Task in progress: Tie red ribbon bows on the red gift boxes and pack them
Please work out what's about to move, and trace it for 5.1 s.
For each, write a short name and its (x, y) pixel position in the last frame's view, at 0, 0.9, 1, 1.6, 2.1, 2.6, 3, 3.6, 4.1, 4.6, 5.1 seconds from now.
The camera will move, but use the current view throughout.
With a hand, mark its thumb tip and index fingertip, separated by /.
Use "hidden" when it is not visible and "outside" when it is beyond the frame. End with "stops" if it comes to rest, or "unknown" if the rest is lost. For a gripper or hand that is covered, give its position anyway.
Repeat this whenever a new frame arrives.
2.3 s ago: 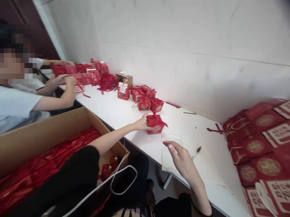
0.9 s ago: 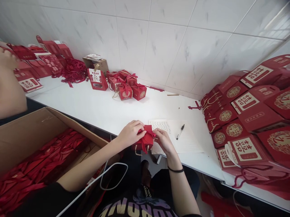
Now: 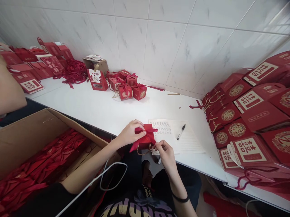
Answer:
right hand: (156, 142)/(157, 149) (132, 146)/(128, 155) (132, 147)/(128, 156) (128, 153)/(127, 168) (158, 133)/(156, 126) (157, 134)/(154, 133) (155, 131)/(155, 132) (155, 126)/(155, 132) (155, 127)/(155, 131) (157, 129)/(153, 124) (158, 129)/(156, 136)

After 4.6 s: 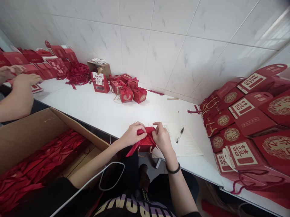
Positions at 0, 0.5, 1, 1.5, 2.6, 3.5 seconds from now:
left hand: (147, 134)/(146, 135) (148, 133)/(146, 135) (148, 134)/(148, 134) (150, 132)/(151, 134) (137, 130)/(131, 138) (140, 132)/(140, 127)
right hand: (156, 132)/(152, 127) (157, 132)/(155, 139) (157, 132)/(155, 138) (156, 131)/(154, 134) (154, 130)/(159, 141) (180, 129)/(179, 136)

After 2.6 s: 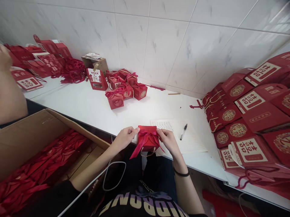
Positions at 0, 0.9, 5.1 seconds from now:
left hand: (138, 128)/(133, 137) (143, 131)/(142, 125) (86, 137)/(82, 130)
right hand: (157, 128)/(163, 138) (183, 126)/(182, 132) unknown

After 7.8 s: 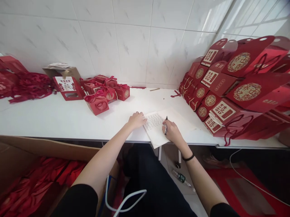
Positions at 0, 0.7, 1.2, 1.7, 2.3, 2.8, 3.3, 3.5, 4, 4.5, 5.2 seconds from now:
clear pen with black cap: (166, 125) (167, 121) (171, 126) (172, 125) (172, 126) (172, 126) (172, 125) (172, 125) (172, 125) (172, 124) (167, 128)
left hand: (146, 120)/(143, 117) (148, 124)/(144, 119) (145, 122)/(142, 120) (147, 123)/(144, 120) (138, 119)/(137, 122) (149, 124)/(144, 119) (149, 116)/(145, 119) (150, 117)/(145, 120) (150, 123)/(145, 120) (149, 119)/(145, 120) (147, 127)/(146, 120)
right hand: (164, 126)/(162, 124) (155, 122)/(159, 124) (155, 123)/(159, 126) (157, 125)/(162, 130) (158, 127)/(162, 131) (159, 125)/(163, 130) (158, 126)/(161, 131) (158, 127)/(162, 131) (160, 126)/(163, 130) (160, 126)/(164, 129) unknown

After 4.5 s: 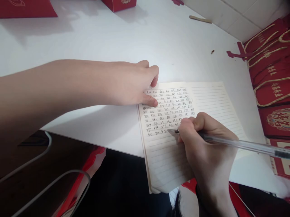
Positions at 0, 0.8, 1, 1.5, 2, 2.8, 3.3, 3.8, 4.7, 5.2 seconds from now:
red gift box with ribbon bow and red cord handle: (26, 8) (26, 8) (26, 8) outside (44, 4) (126, 87) (123, 82) (124, 86) (126, 93) (126, 98)
clear pen with black cap: (229, 143) (208, 151) (202, 154) (197, 146) (195, 142) (217, 118) (224, 120) stops
open lined notebook: (195, 131) (195, 131) (195, 131) (195, 131) (203, 145) (209, 137) stops
left hand: (160, 91)/(149, 88) (149, 112)/(151, 92) (142, 111)/(146, 89) unknown

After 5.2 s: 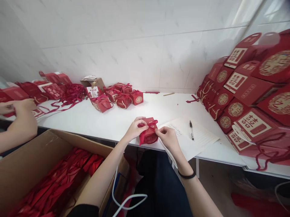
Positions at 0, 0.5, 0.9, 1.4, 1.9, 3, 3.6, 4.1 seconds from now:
right hand: (156, 129)/(158, 136) (157, 133)/(164, 140) (155, 143)/(159, 152) (144, 143)/(148, 149) (142, 150)/(146, 155) (160, 140)/(164, 143) (158, 123)/(157, 120) (159, 124)/(158, 122)

